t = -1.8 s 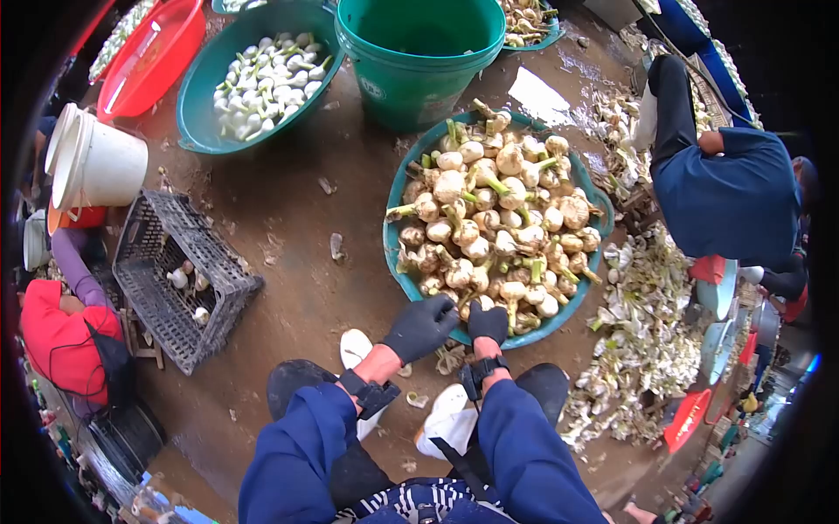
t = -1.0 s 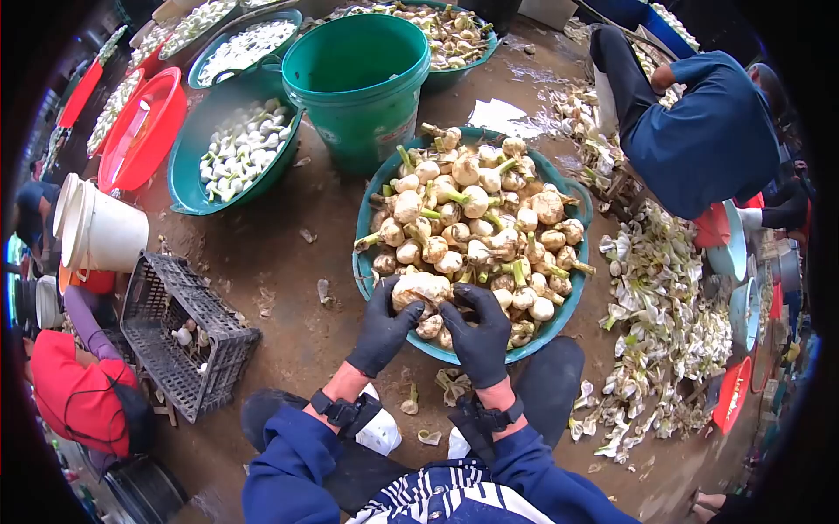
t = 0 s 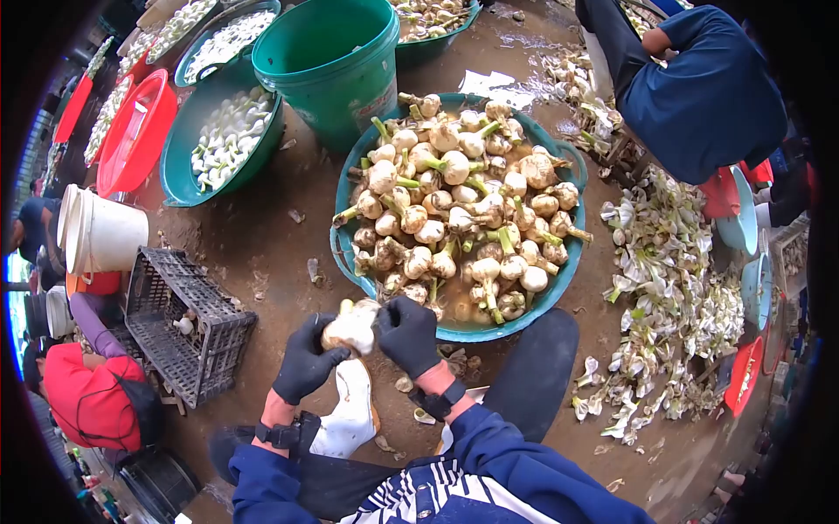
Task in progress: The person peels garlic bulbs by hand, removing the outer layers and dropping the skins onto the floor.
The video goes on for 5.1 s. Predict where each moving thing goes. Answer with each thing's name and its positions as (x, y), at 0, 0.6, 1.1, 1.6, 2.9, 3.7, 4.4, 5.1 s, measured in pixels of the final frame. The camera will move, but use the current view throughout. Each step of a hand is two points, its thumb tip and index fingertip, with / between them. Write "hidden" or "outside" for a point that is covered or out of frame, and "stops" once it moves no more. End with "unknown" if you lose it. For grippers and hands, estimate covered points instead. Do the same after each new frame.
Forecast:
garlic bulb: (351, 327) (328, 345) (365, 343) (373, 346) (313, 311) (246, 52) hidden hidden
large garlic bulb: (536, 170) (536, 170) (536, 170) (536, 170) (536, 170) (536, 170) (535, 165) (410, 295)
left hand: (350, 354)/(341, 323) (304, 354)/(320, 316) (374, 359)/(362, 321) (382, 374)/(358, 307) (280, 297)/(286, 300) (182, 100)/(202, 79) (357, 380)/(364, 364) (408, 316)/(392, 283)
right hand: (383, 309)/(387, 311) (406, 345)/(399, 324) (382, 352)/(382, 336) (391, 335)/(392, 331) (374, 365)/(387, 329) (402, 399)/(392, 390) (530, 171)/(552, 153) (412, 317)/(431, 278)

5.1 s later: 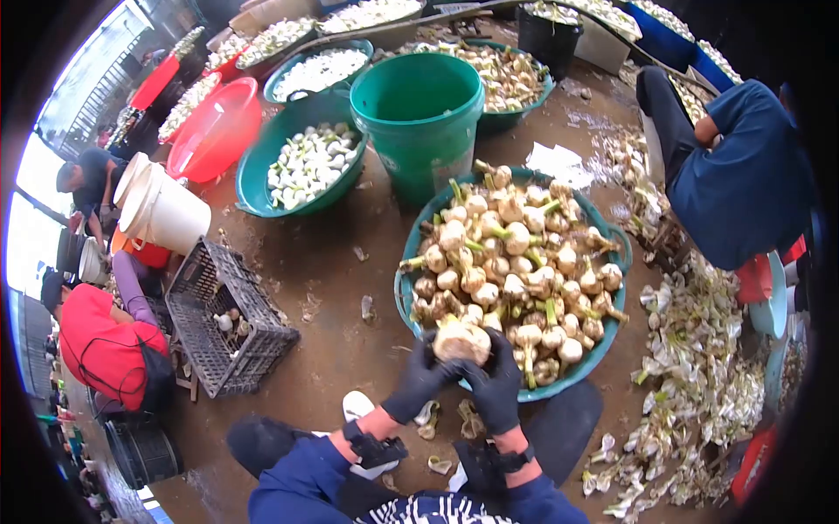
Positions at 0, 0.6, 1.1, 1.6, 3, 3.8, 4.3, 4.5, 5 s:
large garlic bulb: (461, 343) (398, 344) (396, 342) (387, 345) (401, 363) (411, 379) (404, 368) stops
left hand: (458, 360)/(448, 330) (408, 366)/(393, 334) (400, 364)/(391, 328) (384, 359)/(385, 328) (391, 364)/(413, 341) (416, 404)/(417, 357) (407, 391)/(403, 332) (417, 391)/(402, 334) (414, 386)/(403, 356)
right hand: (461, 361)/(484, 331) (427, 356)/(432, 345) (432, 348)/(436, 346) (434, 356)/(432, 341) (428, 374)/(429, 356) (431, 374)/(434, 370) (424, 378)/(426, 372) (423, 384)/(432, 368) (429, 379)/(430, 371)

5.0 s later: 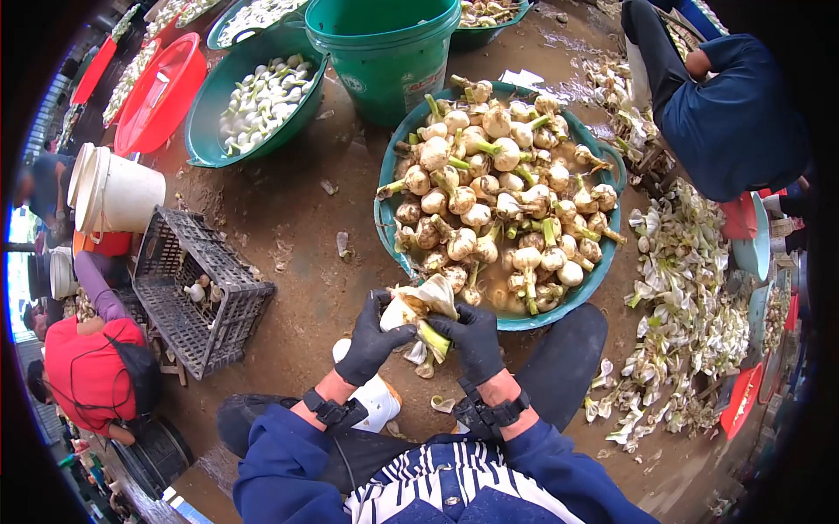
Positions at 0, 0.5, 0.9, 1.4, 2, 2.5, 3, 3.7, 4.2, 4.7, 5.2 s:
large garlic bulb: (408, 312) (405, 314) (405, 314) (412, 321) (403, 322) (407, 338) (413, 324) (380, 300) (238, 121) hidden hidden
garlic bulb: (526, 258) (526, 258) (526, 258) (526, 258) (526, 258) (526, 258) (526, 258) (526, 258) (526, 258) (460, 286) (418, 295)
left hand: (415, 329)/(397, 296) (395, 306)/(412, 290) (389, 311)/(409, 293) (385, 335)/(409, 307) (395, 320)/(400, 302) (398, 353)/(410, 320) (415, 348)/(399, 287) (394, 315)/(373, 284) (238, 210)/(266, 186) (427, 296)/(446, 295) (425, 310)/(408, 284)
right hand: (432, 319)/(431, 309) (415, 324)/(431, 297) (432, 317)/(431, 307) (456, 293)/(454, 283) (425, 326)/(437, 301) (442, 315)/(449, 307) (441, 293)/(438, 281) (413, 331)/(406, 333) (479, 320)/(489, 306) (481, 310)/(484, 293) (441, 307)/(445, 301)

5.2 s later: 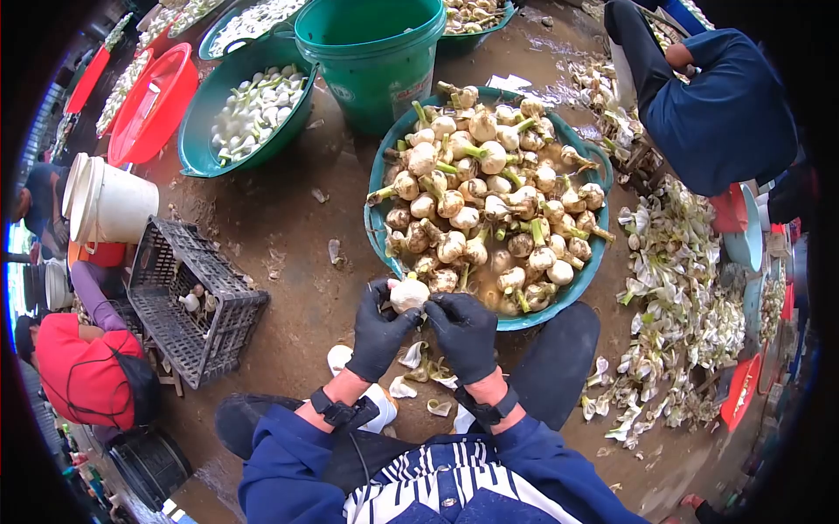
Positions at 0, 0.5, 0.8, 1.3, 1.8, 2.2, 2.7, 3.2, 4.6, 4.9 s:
garlic bulb: (409, 296) (414, 305) (411, 310) (420, 314) (423, 329) (419, 337) (255, 121) hidden hidden hidden
garlic bulb: (443, 280) (443, 280) (443, 280) (443, 280) (443, 280) (443, 280) (443, 280) (427, 291) (417, 315) (420, 315)
left hand: (416, 311)/(398, 286) (419, 317)/(405, 291) (402, 318)/(407, 290) (429, 328)/(429, 307) (431, 351)/(428, 316) (425, 341)/(427, 317) (215, 221)/(243, 190) (401, 296)/(402, 277) (402, 318)/(412, 292) (402, 310)/(418, 289)
right hand: (431, 308)/(436, 301) (435, 313)/(440, 315) (470, 306)/(472, 302) (443, 324)/(445, 315) (440, 325)/(444, 319) (447, 321)/(452, 320) (441, 335)/(450, 320) (450, 275)/(454, 273) (462, 304)/(465, 306) (447, 321)/(447, 301)

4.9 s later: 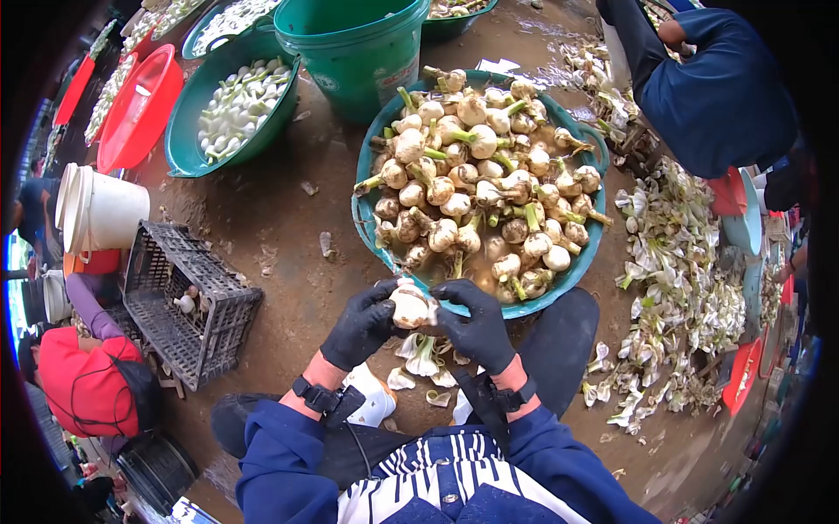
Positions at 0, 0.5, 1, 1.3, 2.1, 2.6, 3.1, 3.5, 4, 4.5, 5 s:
garlic bulb: (410, 308) (407, 311) (414, 326) (414, 315) (390, 321) hidden hidden hidden hidden hidden hidden
garlic bulb: (443, 234) (443, 234) (443, 234) (443, 234) (443, 234) (440, 235) (424, 262) (395, 287) (395, 291) (400, 301) (400, 314)
left hand: (391, 304)/(408, 281) (414, 323)/(414, 286) (419, 346)/(423, 305) (420, 333)/(415, 295) (384, 330)/(403, 297) (294, 242)/(314, 222) (403, 296)/(395, 273) (398, 300)/(386, 272) (401, 306)/(392, 274) (400, 315)/(398, 278) (401, 334)/(406, 287)
right hand: (439, 313)/(438, 293) (429, 322)/(429, 307) (432, 314)/(434, 313) (432, 311)/(432, 311) (465, 304)/(470, 304) (448, 271)/(437, 246) (434, 272)/(439, 254) (431, 293)/(432, 271) (417, 295)/(420, 284) (420, 303)/(421, 298) (466, 290)/(464, 282)

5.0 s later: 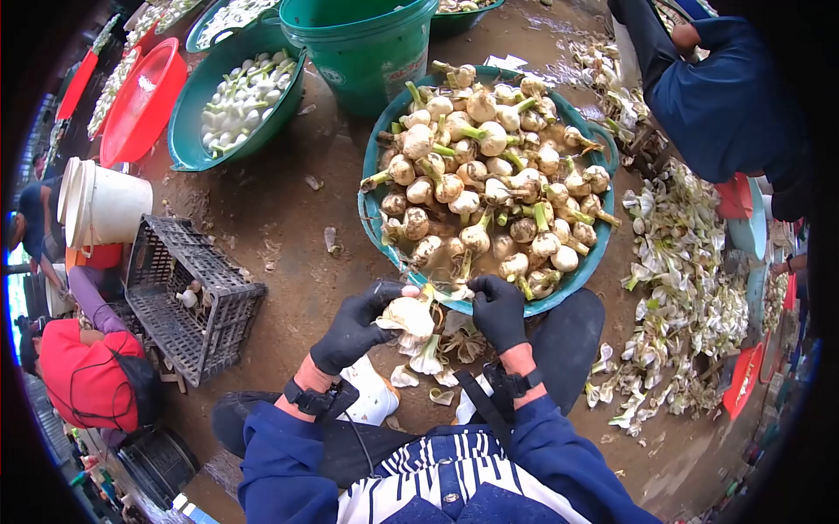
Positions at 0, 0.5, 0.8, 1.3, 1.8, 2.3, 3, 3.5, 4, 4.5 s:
garlic bulb: (408, 314) (418, 315) (417, 317) (419, 329) (422, 320) (424, 330) outside hidden hidden hidden
garlic bulb: (426, 250) (426, 250) (426, 250) (426, 250) (426, 250) (426, 250) (426, 250) (423, 248) (423, 248) (420, 293)
left hand: (408, 335)/(414, 287) (426, 336)/(420, 273) (427, 338)/(415, 274) (429, 353)/(415, 276) (431, 338)/(426, 309) (423, 350)/(433, 311) (248, 63)/(290, 50) (388, 301)/(399, 295) (407, 311)/(414, 302) (422, 315)/(408, 270)
right hand: (474, 290)/(472, 282) (441, 319)/(441, 305) (437, 324)/(438, 311) (435, 317)/(437, 313) (440, 318)/(447, 314) (456, 298)/(462, 299) (440, 376)/(436, 361) (411, 260)/(435, 237) (411, 255)/(438, 234) (435, 276)/(436, 284)

